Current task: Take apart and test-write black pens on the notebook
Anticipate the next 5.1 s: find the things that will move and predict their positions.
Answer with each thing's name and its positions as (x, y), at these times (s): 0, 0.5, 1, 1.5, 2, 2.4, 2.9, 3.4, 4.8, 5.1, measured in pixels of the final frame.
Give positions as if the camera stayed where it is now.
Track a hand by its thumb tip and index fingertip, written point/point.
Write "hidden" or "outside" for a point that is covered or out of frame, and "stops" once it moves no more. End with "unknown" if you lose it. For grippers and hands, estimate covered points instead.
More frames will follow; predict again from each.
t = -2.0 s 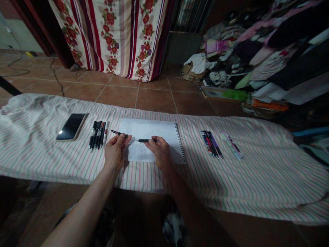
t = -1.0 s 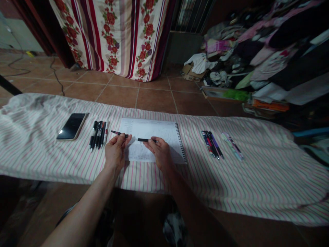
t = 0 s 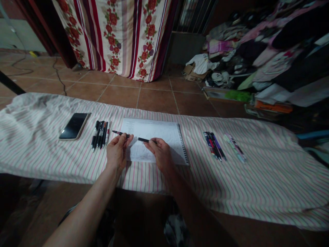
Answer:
black pen front section with tip: (120, 134) (125, 134) (128, 135) (131, 136) (132, 136) (131, 136) (136, 137) (136, 134) (137, 132) (140, 132)
black pen barrel: (146, 141) (143, 142) (143, 141) (146, 142) (146, 143) (148, 143) (148, 143) (150, 144) (149, 145) (143, 152)
left hand: (126, 134)/(126, 136) (131, 136)/(130, 137) (135, 136)/(134, 138) (137, 138)/(137, 139) (137, 139)/(137, 140) (136, 138)/(137, 139) (140, 139)/(141, 141) (140, 138)/(141, 140) (144, 138)/(143, 137) (144, 138)/(144, 138)
right hand: (150, 140)/(152, 140) (146, 140)/(149, 142) (147, 141)/(148, 140) (146, 142)/(147, 142) (148, 139)/(146, 148) (146, 145)/(148, 143) (151, 141)/(150, 152) (149, 145)/(149, 144) (148, 147)/(148, 144) (146, 146)/(145, 147)

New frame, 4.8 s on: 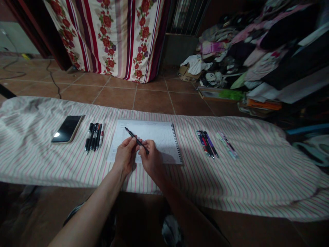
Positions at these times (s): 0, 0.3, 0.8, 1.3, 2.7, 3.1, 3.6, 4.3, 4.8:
black pen front section with tip: (131, 133) (133, 133) (152, 140) (156, 138) (156, 138) (156, 138) hidden hidden hidden
black pen barrel: (142, 145) (137, 152) (145, 159) (151, 147) (145, 147) (146, 146) (148, 147) stops
left hand: (137, 139)/(137, 138) (138, 139)/(138, 139) (153, 149)/(153, 149) (154, 149)/(153, 144) (150, 149)/(151, 148) (150, 149)/(152, 150) (149, 150)/(151, 148) (148, 151)/(149, 148) (145, 153)/(147, 156)
right hand: (142, 147)/(142, 145) (139, 147)/(139, 148) (153, 136)/(148, 136) (158, 135)/(151, 135) (155, 138)/(151, 135) (160, 136)/(155, 133) (158, 138)/(156, 140) (158, 138)/(154, 141) (155, 147)/(152, 145)

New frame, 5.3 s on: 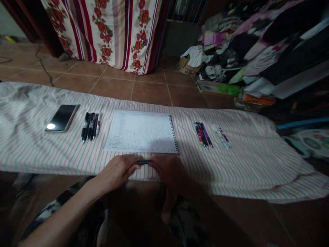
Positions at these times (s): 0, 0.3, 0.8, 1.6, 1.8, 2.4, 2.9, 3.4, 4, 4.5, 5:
black pen barrel: (143, 163) (142, 178) (142, 175) (140, 175) (139, 180) (137, 172) (138, 173) (138, 183) (138, 175) (136, 186) (138, 169)
left hand: (139, 165)/(143, 164) (137, 181)/(141, 174) (137, 178)/(141, 173) (135, 178)/(139, 175) (133, 183)/(137, 176) (135, 175)/(136, 180) (135, 176)/(128, 187) (134, 186)/(138, 184) (135, 178)/(127, 189) (131, 189)/(135, 188) (137, 174)/(135, 185)
right hand: (149, 162)/(150, 165) (147, 176)/(151, 189) (147, 170)/(145, 183) (149, 176)/(149, 180) (147, 180)/(149, 188) (145, 171)/(144, 174) (149, 175)/(143, 171) (146, 181)/(151, 192) (147, 176)/(146, 178) (144, 188)/(148, 196) (144, 169)/(141, 163)

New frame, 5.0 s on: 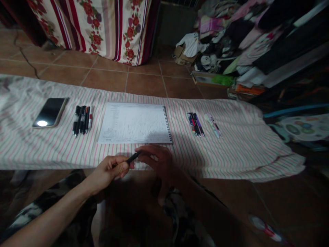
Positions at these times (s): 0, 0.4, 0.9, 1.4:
black pen barrel: (132, 158) (133, 158) (132, 158) (131, 146)
left hand: (131, 163)/(129, 174) (130, 161)/(135, 171) (131, 160)/(135, 170) (134, 151)/(137, 153)
right hand: (138, 158)/(135, 153) (138, 153)/(132, 149) (136, 151)/(130, 147) (137, 139)/(132, 139)

